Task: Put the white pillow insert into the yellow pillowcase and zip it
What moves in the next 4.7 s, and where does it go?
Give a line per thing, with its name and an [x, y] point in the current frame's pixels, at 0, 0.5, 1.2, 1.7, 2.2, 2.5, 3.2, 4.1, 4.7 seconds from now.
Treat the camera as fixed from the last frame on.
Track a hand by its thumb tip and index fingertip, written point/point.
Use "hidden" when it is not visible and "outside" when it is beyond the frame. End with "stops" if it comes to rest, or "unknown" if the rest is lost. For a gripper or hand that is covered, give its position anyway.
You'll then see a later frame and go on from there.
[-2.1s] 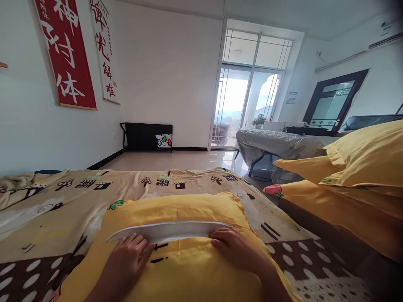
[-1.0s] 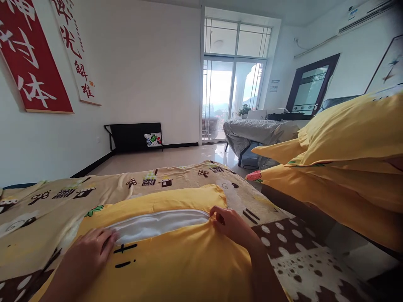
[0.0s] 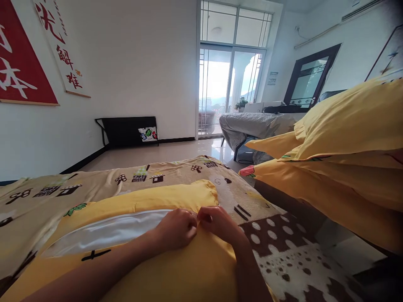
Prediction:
left hand: [190, 226]/[194, 234] [197, 216]/[200, 218] [197, 218]/[198, 221] [195, 220]/[196, 223] [196, 214]/[196, 217] [195, 215]/[195, 217] [190, 215]/[190, 215] [180, 212]/[181, 214] [166, 215]/[166, 218]
right hand: [206, 222]/[201, 224] [205, 220]/[202, 224] [204, 221]/[200, 224] [205, 221]/[200, 225] [200, 210]/[209, 229] [198, 214]/[204, 229] [204, 217]/[202, 220] [187, 219]/[183, 216] [190, 216]/[189, 222]

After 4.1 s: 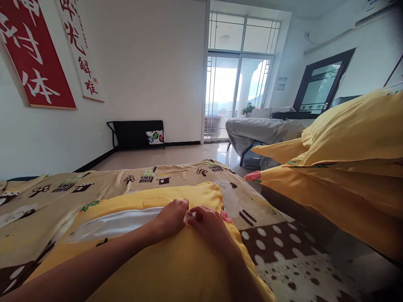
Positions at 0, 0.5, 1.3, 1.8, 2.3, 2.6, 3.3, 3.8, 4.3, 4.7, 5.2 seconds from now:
yellow zippered pillowcase with white insert: [157, 243] [158, 244] [147, 255] [133, 267] [142, 257] [141, 257] [136, 258] [128, 263] [128, 261] [132, 259] [133, 257]
left hand: [186, 211]/[187, 214] [174, 213]/[173, 216] [139, 218]/[138, 224] [137, 218]/[138, 221] [133, 222]/[136, 223] [125, 221]/[128, 224] [81, 231]/[84, 236] [74, 231]/[72, 238] [55, 239]/[56, 246] [56, 237]/[59, 243] [51, 244]/[53, 248]
right hand: [193, 219]/[189, 216] [195, 217]/[194, 222] [197, 217]/[197, 220] [152, 216]/[147, 218] [143, 224]/[139, 224] [148, 220]/[146, 226] [150, 220]/[148, 225] [83, 243]/[81, 244] [72, 252]/[67, 251] [63, 251]/[62, 250] [62, 260]/[63, 266]

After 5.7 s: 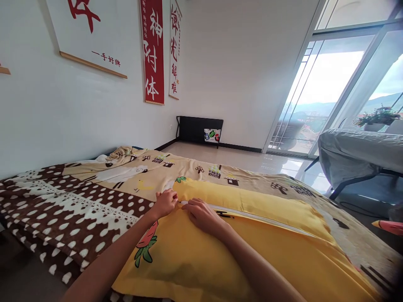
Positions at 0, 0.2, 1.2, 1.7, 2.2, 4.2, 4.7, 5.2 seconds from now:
yellow zippered pillowcase with white insert: [239, 239] [237, 238] [236, 238] [237, 237] [237, 239] [244, 238] [240, 244] [230, 244]
left hand: [176, 198]/[176, 203] [176, 199]/[178, 204] [176, 199]/[175, 204] [170, 197]/[174, 197] [180, 204]/[183, 205] [198, 179]/[197, 173] [231, 199]/[231, 192] [185, 196]/[183, 188]
right hand: [191, 211]/[183, 211] [192, 210]/[184, 207] [187, 202]/[187, 207] [191, 206]/[192, 204] [196, 198]/[195, 201] [303, 208]/[306, 203] [277, 220]/[278, 209] [309, 242]/[304, 234]

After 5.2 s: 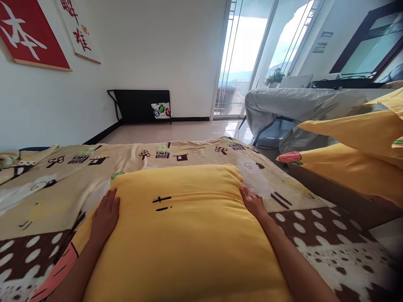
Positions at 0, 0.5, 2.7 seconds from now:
yellow zippered pillowcase with white insert: [181, 228] [181, 223] [175, 242]
right hand: [242, 190]/[239, 184] [256, 197]/[254, 185] [253, 234]/[241, 206]

